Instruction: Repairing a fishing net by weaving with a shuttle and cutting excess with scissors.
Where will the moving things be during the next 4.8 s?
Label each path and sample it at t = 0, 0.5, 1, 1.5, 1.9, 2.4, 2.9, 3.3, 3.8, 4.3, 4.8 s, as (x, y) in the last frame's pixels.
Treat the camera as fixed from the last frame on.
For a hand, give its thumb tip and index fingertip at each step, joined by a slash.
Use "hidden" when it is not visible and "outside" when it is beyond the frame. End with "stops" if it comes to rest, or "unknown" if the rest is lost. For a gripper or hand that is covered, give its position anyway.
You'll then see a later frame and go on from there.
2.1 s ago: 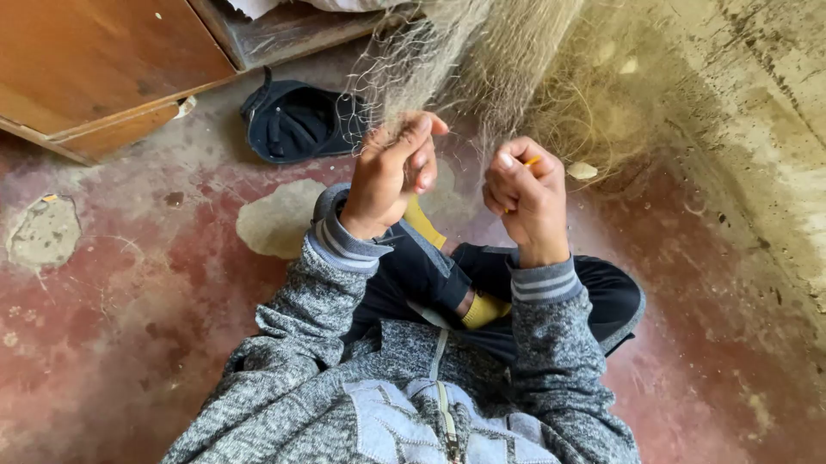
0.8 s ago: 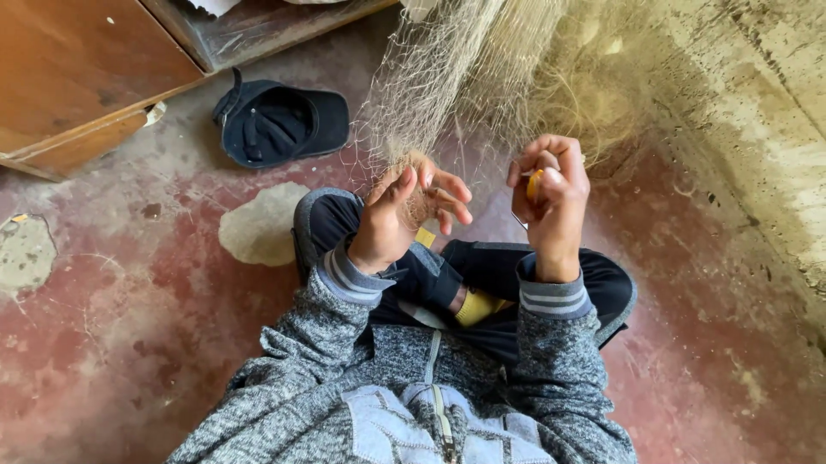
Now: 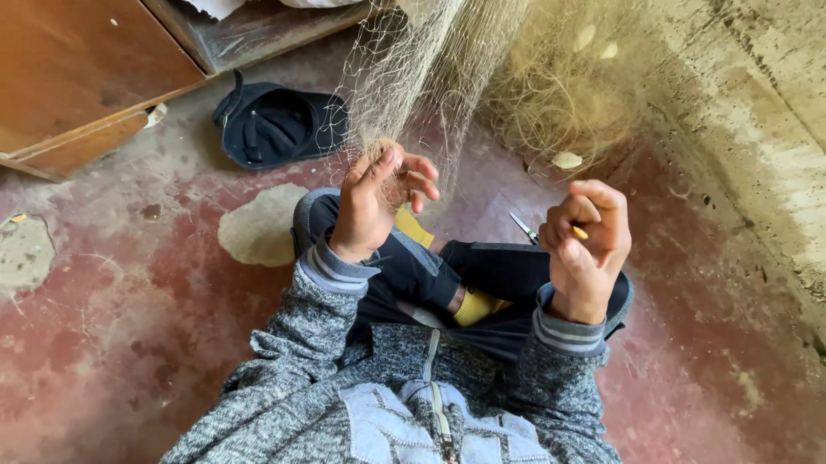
yellow netting shuttle: (577, 232) (584, 236) (559, 215) (503, 142) (523, 143) (491, 137) (471, 134) (452, 147) (381, 263) (430, 294) (307, 384)
white mesh fishing net: (410, 67) (412, 66) (420, 73) (423, 79) (419, 80) (419, 80) (412, 81) (415, 80) (422, 81) (427, 86) (445, 92)
left hand: (391, 150)/(398, 167) (399, 156)/(405, 174) (399, 156)/(405, 174) (419, 177)/(423, 186) (414, 172)/(421, 183) (413, 173)/(421, 185) (413, 177)/(428, 196) (419, 175)/(430, 195) (397, 163)/(417, 187) (424, 183)/(430, 185) (444, 204)/(457, 209)
right hand: (560, 241)/(582, 185) (612, 217)/(572, 199) (595, 210)/(563, 195) (509, 137)/(497, 139) (538, 136)/(510, 150) (491, 146)/(483, 126) (487, 134)/(474, 134) (463, 140)/(447, 134) (362, 317)/(349, 307) (431, 291)/(409, 275) (324, 384)/(288, 374)

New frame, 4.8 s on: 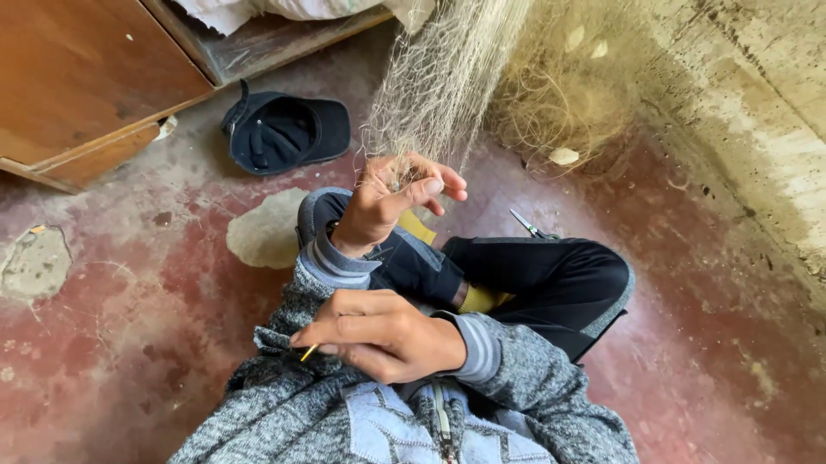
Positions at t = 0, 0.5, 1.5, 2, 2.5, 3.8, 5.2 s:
yellow netting shuttle: (312, 349) (478, 143) (495, 274) (533, 225) (576, 221) (515, 138) (485, 145)
white mesh fishing net: (436, 77) (432, 75) (421, 76) (414, 77) (414, 81) (413, 77) (410, 72)
left hand: (439, 183)/(452, 189) (424, 177)/(438, 184) (418, 171)/(431, 182) (408, 167)/(414, 182) (411, 174)/(422, 184) (412, 173)/(418, 180) (397, 150)/(405, 159)
right hand: (329, 349)/(294, 340) (492, 144)/(476, 131) (487, 263)/(468, 278) (502, 227)/(496, 225) (568, 223)/(556, 227) (483, 143)/(478, 146) (460, 149)/(455, 151)

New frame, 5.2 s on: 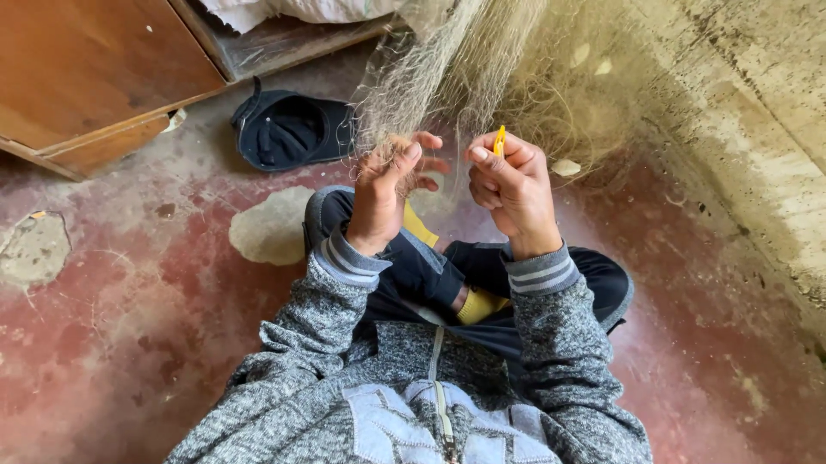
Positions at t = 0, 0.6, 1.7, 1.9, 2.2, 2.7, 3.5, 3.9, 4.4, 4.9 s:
yellow netting shuttle: (499, 146) (504, 150) (455, 210) (446, 215) (485, 215) (497, 136) (480, 137) (483, 140) (466, 142) (626, 167)
white mesh fishing net: (432, 71) (432, 63) (448, 66) (454, 67) (450, 66) (432, 63) stops
left hand: (415, 146)/(422, 155) (418, 148)/(428, 145) (444, 168)/(456, 164) (448, 185)/(459, 142) (437, 149)/(450, 151) (420, 129)/(436, 144) (425, 142)/(440, 158) (423, 142)/(440, 159) (431, 148)/(446, 164) (421, 151)/(417, 177)
right hand: (475, 149)/(469, 151) (479, 148)/(477, 152) (465, 217)/(444, 211) (447, 221)/(431, 213) (497, 205)/(472, 187) (515, 131)/(495, 125) (477, 136)/(467, 127) (475, 138)/(470, 128) (453, 144)/(452, 130) (646, 148)/(650, 152)

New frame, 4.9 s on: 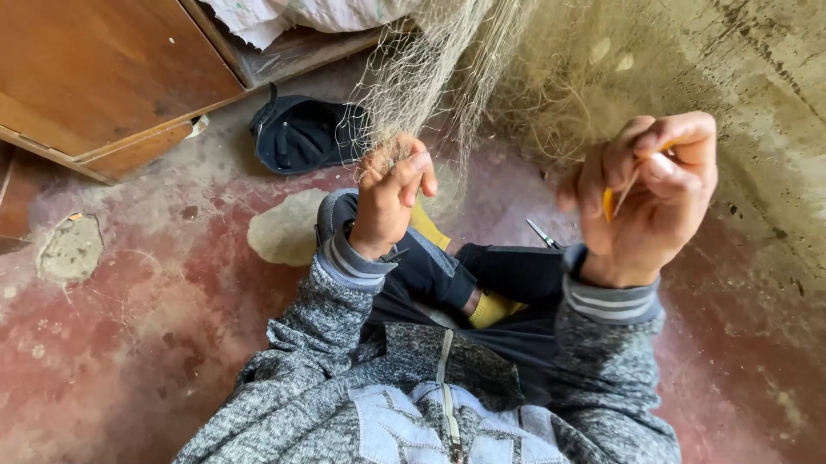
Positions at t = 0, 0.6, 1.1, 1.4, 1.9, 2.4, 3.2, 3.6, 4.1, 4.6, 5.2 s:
yellow netting shuttle: (625, 174) (577, 197) (596, 222) (531, 280) hidden hidden (529, 255) (523, 181) (463, 148) (466, 147) (489, 167)
white mesh fishing net: (432, 71) (441, 71) (439, 73) (441, 75) (445, 77) (469, 75) (432, 71) (421, 68) (424, 61) (431, 60) (433, 68)
left hand: (420, 157)/(416, 184) (438, 149)/(448, 157) (437, 154)/(446, 160) (442, 155)/(448, 153) (444, 163)/(450, 166) (473, 170)/(471, 170) (413, 141)/(429, 151) (408, 141)/(423, 152) (412, 137)/(422, 146) (419, 139)/(429, 149) (424, 152)/(434, 161)
right hand: (645, 154)/(649, 158) (553, 198)/(538, 198) (564, 216)/(551, 219) (509, 271)/(492, 275) (468, 285)/(442, 290) (463, 283)/(438, 285) (515, 248)/(508, 244) (538, 186)/(515, 168) (463, 143)/(456, 140) (465, 139)/(465, 134) (484, 173)/(493, 176)

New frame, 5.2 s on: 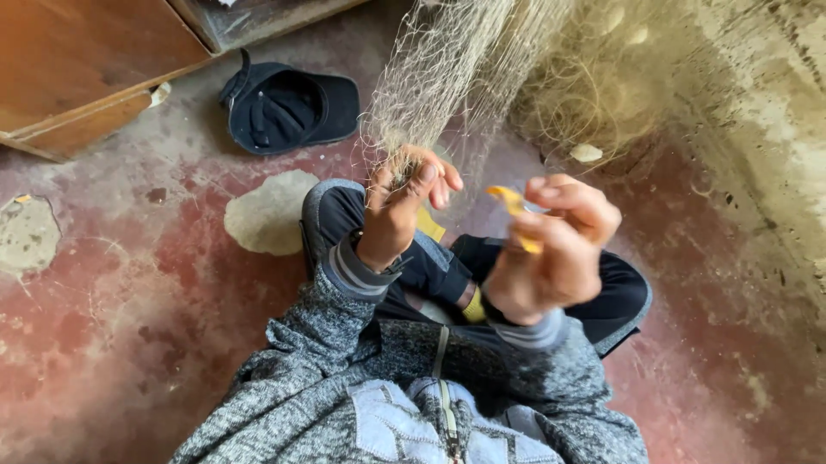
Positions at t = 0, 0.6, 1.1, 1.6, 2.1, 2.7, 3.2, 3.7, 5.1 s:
yellow netting shuttle: (516, 214) (502, 194) (503, 205) (435, 176) (488, 165) (481, 170) (453, 182) (586, 211) (596, 112)
white mesh fishing net: (445, 71) (432, 76) (421, 80) (384, 112) (423, 92) (431, 86) (441, 77) (431, 68) (425, 66)
left hand: (432, 172)/(442, 181) (429, 181)/(432, 137) (429, 166)/(432, 144) (432, 165)/(445, 150) (440, 161)/(445, 170) (437, 167)/(444, 170) (443, 167)/(452, 172) (433, 161)/(443, 166) (422, 153)/(438, 155)
right hand: (512, 223)/(520, 221) (554, 192)/(558, 163) (556, 205)/(552, 170) (480, 154)/(470, 132) (472, 162)/(465, 150) (463, 165)/(459, 159) (454, 176)/(453, 169) (573, 214)/(579, 202) (562, 111)/(548, 106)

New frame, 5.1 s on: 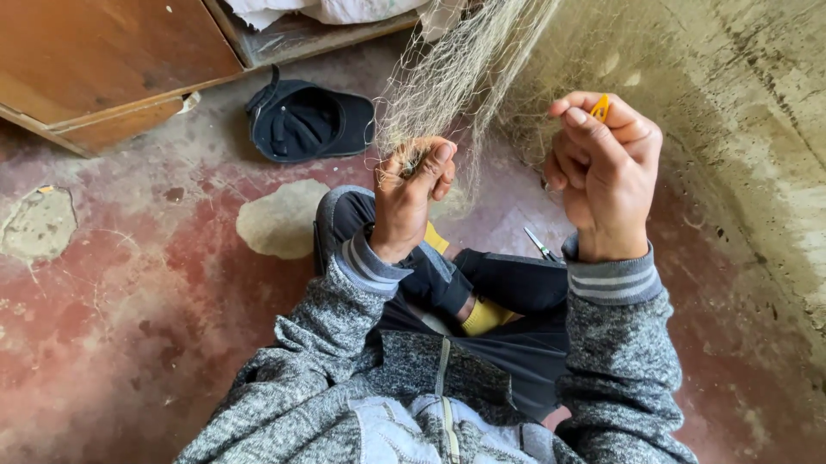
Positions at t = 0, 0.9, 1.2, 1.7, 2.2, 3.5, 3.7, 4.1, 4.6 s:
yellow netting shuttle: (599, 112) (592, 100) (593, 102) (531, 198) (425, 239) (514, 182) (503, 185) (498, 252) (560, 249)
white mesh fishing net: (452, 71) (449, 72) (452, 73) (456, 78) (486, 89) (482, 80) stops
left hand: (444, 147)/(458, 151) (441, 151)/(448, 156) (442, 154)/(449, 160) (436, 156)/(447, 175) (462, 186)/(465, 198) (456, 170)/(466, 183) (463, 173)/(470, 182) (463, 174)/(475, 183) (455, 170)/(464, 185)
right hand: (570, 111)/(558, 108) (565, 92)/(553, 90) (566, 96)/(555, 91) (508, 199)/(489, 177) (429, 241)/(414, 202) (501, 178)/(504, 172) (501, 182)/(499, 168) (504, 256)/(500, 257) (531, 243)/(537, 223)

